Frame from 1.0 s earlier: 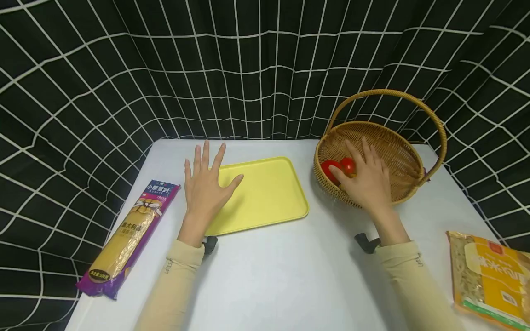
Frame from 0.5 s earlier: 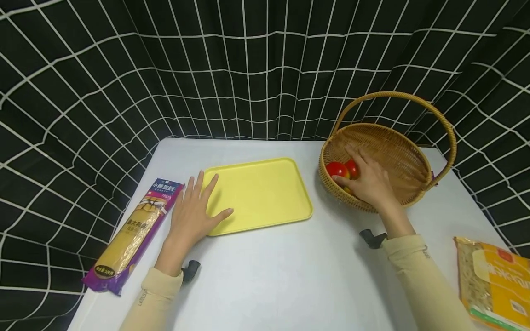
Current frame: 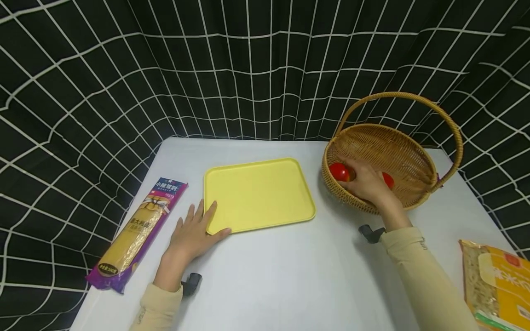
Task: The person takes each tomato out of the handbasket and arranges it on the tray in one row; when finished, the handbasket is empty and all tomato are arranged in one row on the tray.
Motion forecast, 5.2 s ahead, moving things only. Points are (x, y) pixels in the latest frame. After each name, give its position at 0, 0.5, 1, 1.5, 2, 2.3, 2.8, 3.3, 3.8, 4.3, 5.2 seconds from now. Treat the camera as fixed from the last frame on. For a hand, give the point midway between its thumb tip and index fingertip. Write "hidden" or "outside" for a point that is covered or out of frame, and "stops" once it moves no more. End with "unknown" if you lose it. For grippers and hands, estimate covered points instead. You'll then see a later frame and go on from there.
red tomato: (340, 173) (340, 172) (342, 170) (347, 158) (333, 145) (313, 144) (273, 156) (243, 173) (223, 188) (219, 189) (219, 190)
right hand: (342, 169) (343, 170) (344, 168) (349, 155) (337, 142) (318, 140) (277, 153) (247, 170) (227, 185) (222, 187) (235, 177)

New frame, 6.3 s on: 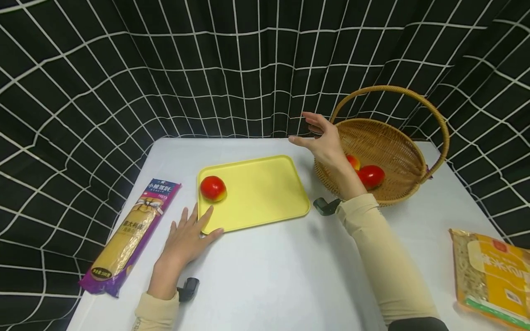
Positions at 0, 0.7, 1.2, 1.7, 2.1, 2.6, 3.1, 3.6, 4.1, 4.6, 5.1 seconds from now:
yellow-red tomato with green stem: (352, 181) (352, 181) (352, 181) (353, 180) (353, 180) (353, 180) (352, 178) (351, 166) (336, 148) (295, 146) (262, 161)
right hand: (302, 126) (343, 139) (353, 160) (355, 172) (354, 176) (354, 178) (353, 174) (352, 159) (338, 141) (297, 140) (266, 155)

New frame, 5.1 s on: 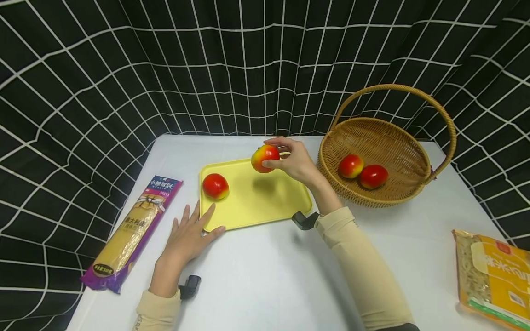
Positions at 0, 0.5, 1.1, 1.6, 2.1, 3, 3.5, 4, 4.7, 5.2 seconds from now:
yellow-red tomato with green stem: (265, 159) (251, 168) (245, 181) (242, 182) (246, 183) (244, 184) (242, 184) (244, 186) (240, 195) (240, 195)
right hand: (269, 153) (257, 165) (252, 180) (249, 181) (251, 180) (250, 180) (248, 180) (250, 177) (279, 146) (335, 126)

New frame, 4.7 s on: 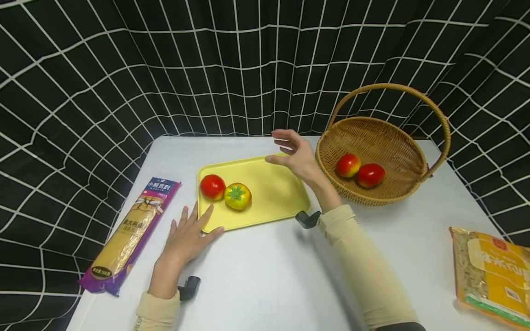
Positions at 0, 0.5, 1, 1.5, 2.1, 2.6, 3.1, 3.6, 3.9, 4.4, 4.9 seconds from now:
red tomato: (371, 175) (371, 175) (371, 175) (371, 175) (369, 175) (370, 176) (372, 170) (368, 156) (352, 145) (308, 138) (277, 161)
right hand: (275, 146) (331, 125) (358, 140) (368, 158) (369, 168) (370, 170) (373, 165) (368, 150) (352, 138) (311, 134) (278, 157)

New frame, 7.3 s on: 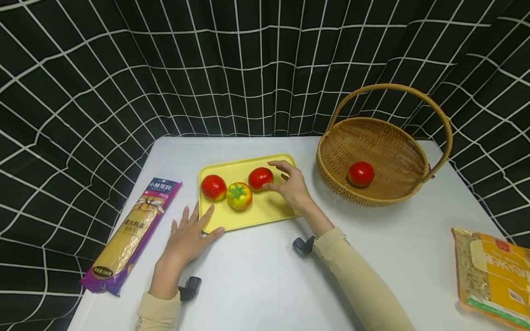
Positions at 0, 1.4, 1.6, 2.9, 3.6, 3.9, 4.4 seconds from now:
red tomato: (361, 174) (361, 174) (361, 174) (362, 175) (365, 168) (368, 164) (362, 151)
right hand: (271, 174) (361, 140) (365, 144) (364, 169) (367, 162) (370, 157) (363, 142)

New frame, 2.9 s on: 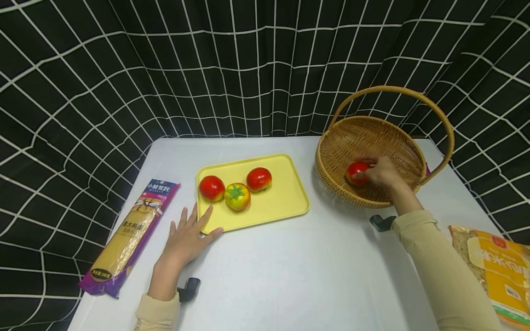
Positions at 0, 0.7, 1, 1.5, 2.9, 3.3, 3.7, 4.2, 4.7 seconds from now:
red tomato: (359, 174) (361, 167) (364, 162) (357, 149) (287, 167) (288, 172) (286, 175) (283, 176) hidden
right hand: (362, 168) (364, 161) (367, 156) (360, 142) (288, 163) (288, 168) (287, 170) (284, 172) unknown

